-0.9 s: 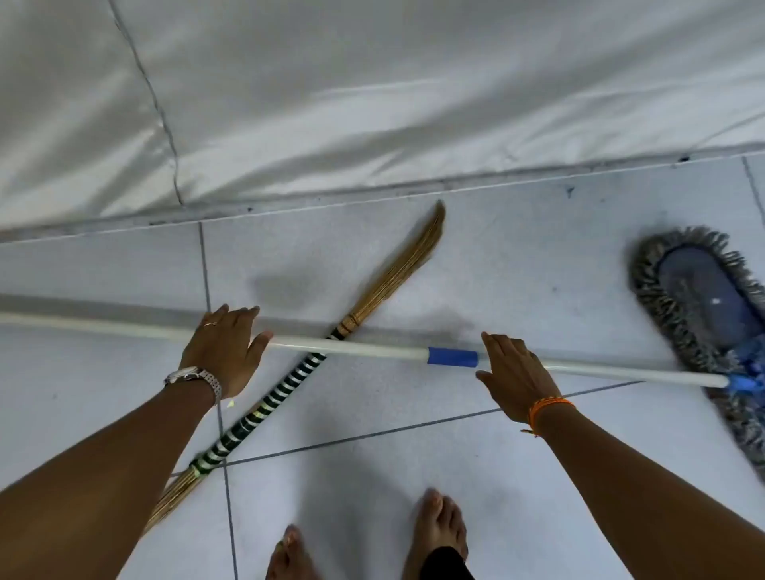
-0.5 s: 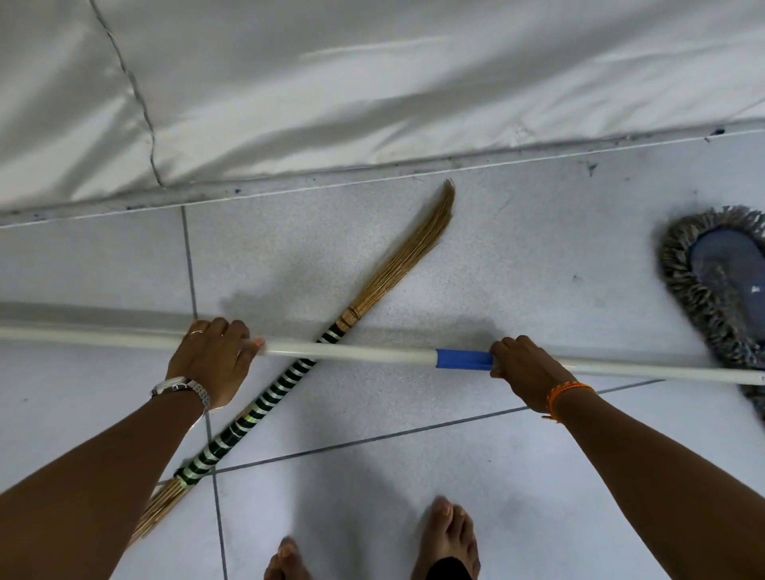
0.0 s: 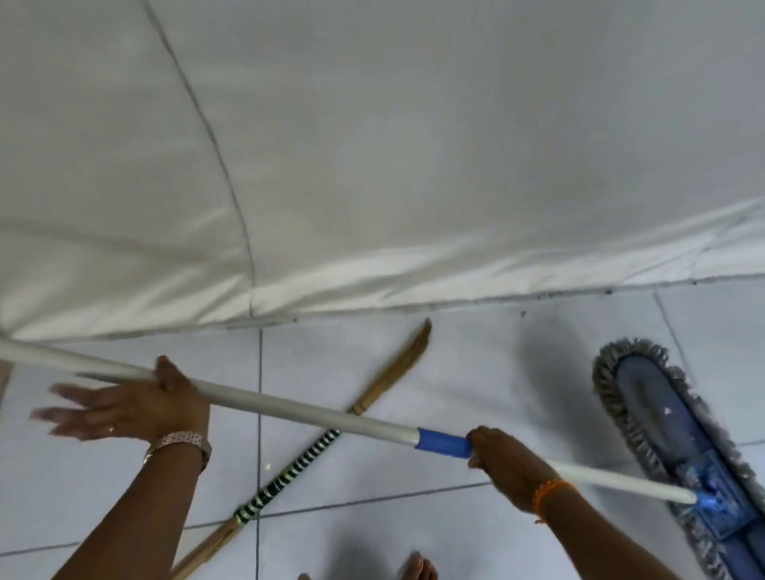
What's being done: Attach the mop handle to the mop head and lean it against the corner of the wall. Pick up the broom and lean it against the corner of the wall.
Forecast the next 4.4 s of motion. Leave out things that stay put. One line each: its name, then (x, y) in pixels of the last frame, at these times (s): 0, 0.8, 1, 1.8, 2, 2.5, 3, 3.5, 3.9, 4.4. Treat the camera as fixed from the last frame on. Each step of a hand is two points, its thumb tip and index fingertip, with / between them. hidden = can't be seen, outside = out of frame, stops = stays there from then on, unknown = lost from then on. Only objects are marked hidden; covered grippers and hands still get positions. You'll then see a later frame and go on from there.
flat mop with white handle and blue head: (442, 444) hidden hidden outside outside outside outside outside stops

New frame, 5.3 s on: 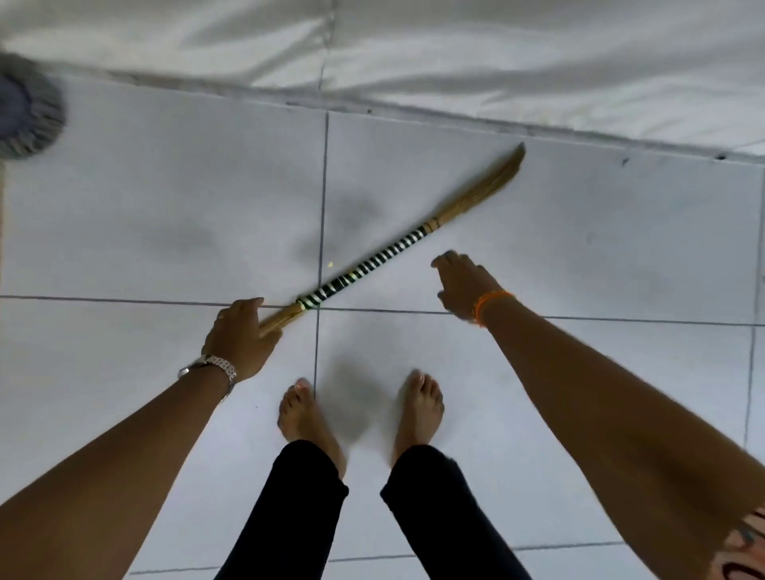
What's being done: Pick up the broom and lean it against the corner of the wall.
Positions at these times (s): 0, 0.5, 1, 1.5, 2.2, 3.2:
left hand: (277, 330)/(256, 299) (286, 332)/(279, 314) (224, 291)/(217, 256) unknown
right hand: (443, 292)/(438, 265) (420, 248)/(409, 236) (466, 242)/(451, 229) (6, 166)/outside unknown

